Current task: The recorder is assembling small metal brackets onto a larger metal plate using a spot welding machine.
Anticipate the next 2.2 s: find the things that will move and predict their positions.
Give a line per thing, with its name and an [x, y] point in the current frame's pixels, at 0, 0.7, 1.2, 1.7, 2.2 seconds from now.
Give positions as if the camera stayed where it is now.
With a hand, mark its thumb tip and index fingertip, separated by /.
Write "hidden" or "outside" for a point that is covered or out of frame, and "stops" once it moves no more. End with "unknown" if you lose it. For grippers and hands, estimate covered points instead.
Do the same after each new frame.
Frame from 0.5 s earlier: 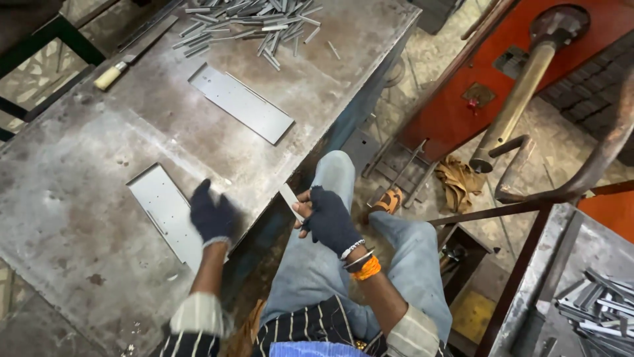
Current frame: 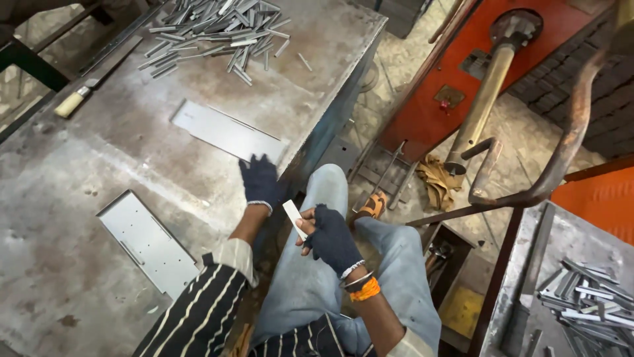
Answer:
long flanged metal plate: [229, 133] [256, 172] [276, 156] [331, 193] [501, 310]
small flat metal bracket: [295, 219] [303, 218] [307, 214] [380, 222] [544, 318]
left hand: [290, 185]/[271, 165] [280, 178]/[242, 147] [284, 166]/[248, 147] [309, 167]/[310, 157] [434, 246]/[434, 241]
right hand: [298, 220]/[298, 223] [307, 218]/[306, 221] [312, 216]/[310, 218] [383, 229]/[376, 221] [504, 315]/[497, 331]

